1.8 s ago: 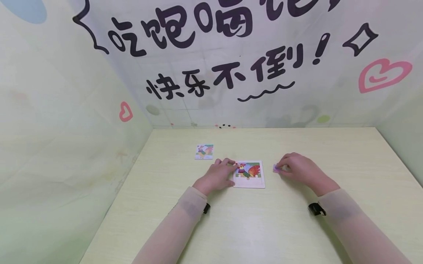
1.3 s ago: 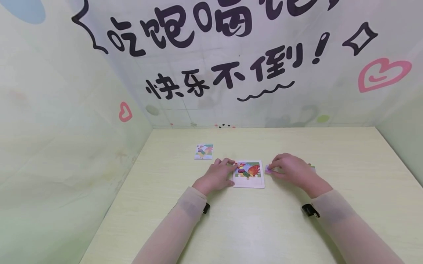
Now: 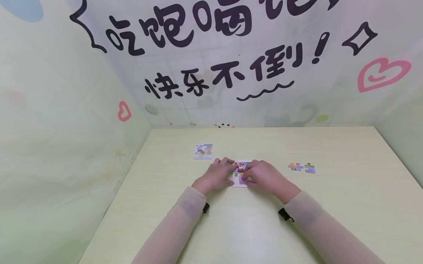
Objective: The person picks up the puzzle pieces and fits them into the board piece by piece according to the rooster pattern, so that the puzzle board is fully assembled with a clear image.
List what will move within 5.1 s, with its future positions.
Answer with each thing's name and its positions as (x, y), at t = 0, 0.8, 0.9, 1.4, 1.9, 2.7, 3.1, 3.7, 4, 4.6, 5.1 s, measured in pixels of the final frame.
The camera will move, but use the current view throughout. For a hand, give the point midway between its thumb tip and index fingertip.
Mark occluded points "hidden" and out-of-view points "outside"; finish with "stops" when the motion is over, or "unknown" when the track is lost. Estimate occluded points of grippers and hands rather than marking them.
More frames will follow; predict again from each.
right hand: (246, 183) (242, 183) (242, 183) (242, 183) (248, 182) (272, 175) (283, 173) (295, 170) stops

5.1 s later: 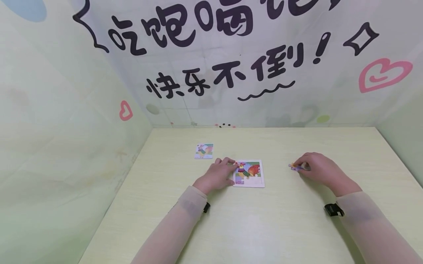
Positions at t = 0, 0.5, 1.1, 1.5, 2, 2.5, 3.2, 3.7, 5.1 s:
yellow and purple puzzle piece: (296, 167) (292, 168) (283, 170) (276, 172) (266, 176) (259, 178) (250, 181) stops
right hand: (298, 170) (293, 171) (285, 174) (278, 176) (270, 179) (261, 182) (253, 185) (252, 184) (264, 179)

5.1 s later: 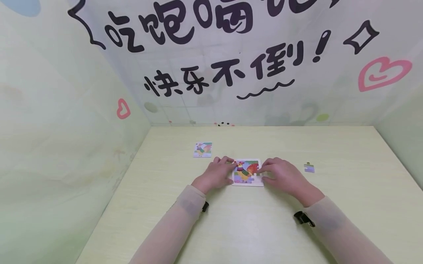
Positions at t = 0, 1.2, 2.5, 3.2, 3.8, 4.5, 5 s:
purple and green puzzle piece: (309, 168) hidden (309, 169) (303, 169) (282, 173) (261, 178) (256, 179)
right hand: (263, 178) (294, 172) (310, 171) (302, 172) (284, 177) (263, 181) (259, 182)

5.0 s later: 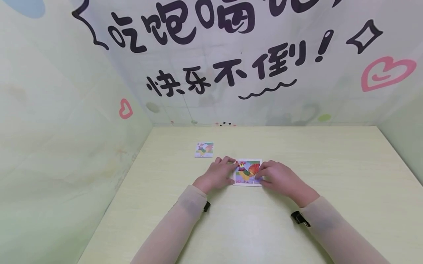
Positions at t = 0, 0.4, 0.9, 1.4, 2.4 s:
right hand: (260, 182) (260, 184) (260, 184) (261, 184) (278, 176)

